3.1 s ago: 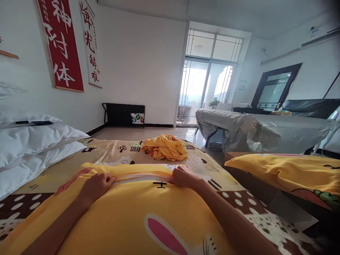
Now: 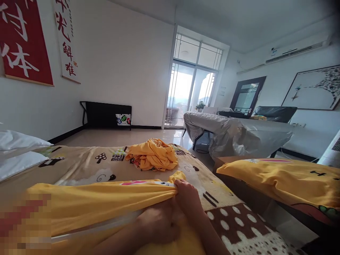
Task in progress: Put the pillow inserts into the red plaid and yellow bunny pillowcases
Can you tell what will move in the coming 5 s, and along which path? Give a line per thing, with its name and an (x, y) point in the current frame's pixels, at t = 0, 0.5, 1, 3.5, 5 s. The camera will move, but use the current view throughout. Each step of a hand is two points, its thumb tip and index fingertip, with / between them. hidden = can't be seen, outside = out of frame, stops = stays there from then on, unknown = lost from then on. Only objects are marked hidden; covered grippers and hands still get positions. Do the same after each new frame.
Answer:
pillow in yellow bunny pillowcase: (106, 223) (106, 228) (105, 228) (117, 229) (112, 228)
right hand: (180, 191)/(173, 189) (178, 190)/(172, 185) (179, 189)/(174, 185) (176, 185)/(176, 179) (184, 192)/(180, 186)

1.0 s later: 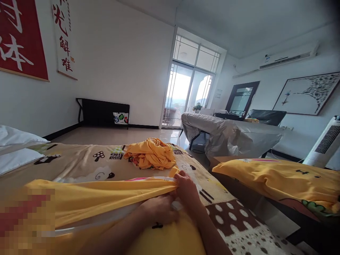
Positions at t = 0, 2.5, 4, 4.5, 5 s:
pillow in yellow bunny pillowcase: (106, 223) (120, 223) (114, 222) (114, 222) (116, 219)
left hand: (176, 216)/(180, 196) (179, 203)/(180, 202) (179, 201)/(180, 186) (179, 200)/(178, 187) unknown
right hand: (178, 186)/(173, 182) (176, 182)/(175, 176) (183, 189)/(179, 183) stops

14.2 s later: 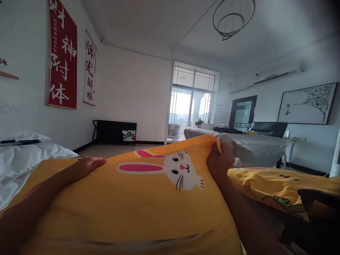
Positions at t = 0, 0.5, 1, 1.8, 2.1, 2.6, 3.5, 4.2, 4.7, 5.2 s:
pillow in yellow bunny pillowcase: (130, 202) (107, 183) (108, 195) (128, 202) (126, 203) (127, 202) (126, 209) (126, 215) (127, 214) (120, 210)
right hand: (213, 146)/(212, 144) (198, 139)/(197, 143) (197, 145)/(195, 149) (196, 158)/(197, 163) (197, 157)/(194, 152) (199, 171)/(198, 176) (209, 162)/(206, 167) (201, 174)/(205, 170) (204, 174)/(206, 175) (190, 167)/(192, 172)

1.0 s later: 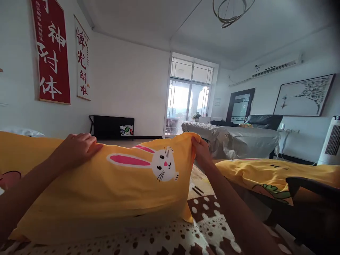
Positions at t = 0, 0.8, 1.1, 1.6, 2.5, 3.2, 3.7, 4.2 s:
pillow in yellow bunny pillowcase: (101, 188) (119, 194) (118, 195) (118, 194) (118, 201) (117, 207) (118, 205) (112, 202)
left hand: (106, 144)/(98, 148) (190, 145)/(172, 153) (183, 148)/(168, 150) (184, 149)/(168, 156) (198, 143)/(192, 148) (208, 152)/(195, 158) (204, 149)/(189, 157) (201, 149)/(203, 148)
right hand: (191, 137)/(189, 142) (189, 150)/(191, 155) (190, 149)/(187, 144) (193, 163)/(192, 168) (201, 154)/(199, 159) (193, 165)/(197, 161) (197, 165)/(198, 166) (184, 159)/(185, 164)

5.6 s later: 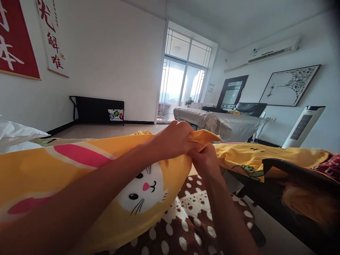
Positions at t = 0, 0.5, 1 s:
left hand: (198, 145)/(182, 146) (195, 139)/(193, 146) (198, 136)/(184, 145)
right hand: (182, 150)/(184, 150) (186, 147)/(191, 150) (177, 148)/(185, 151)

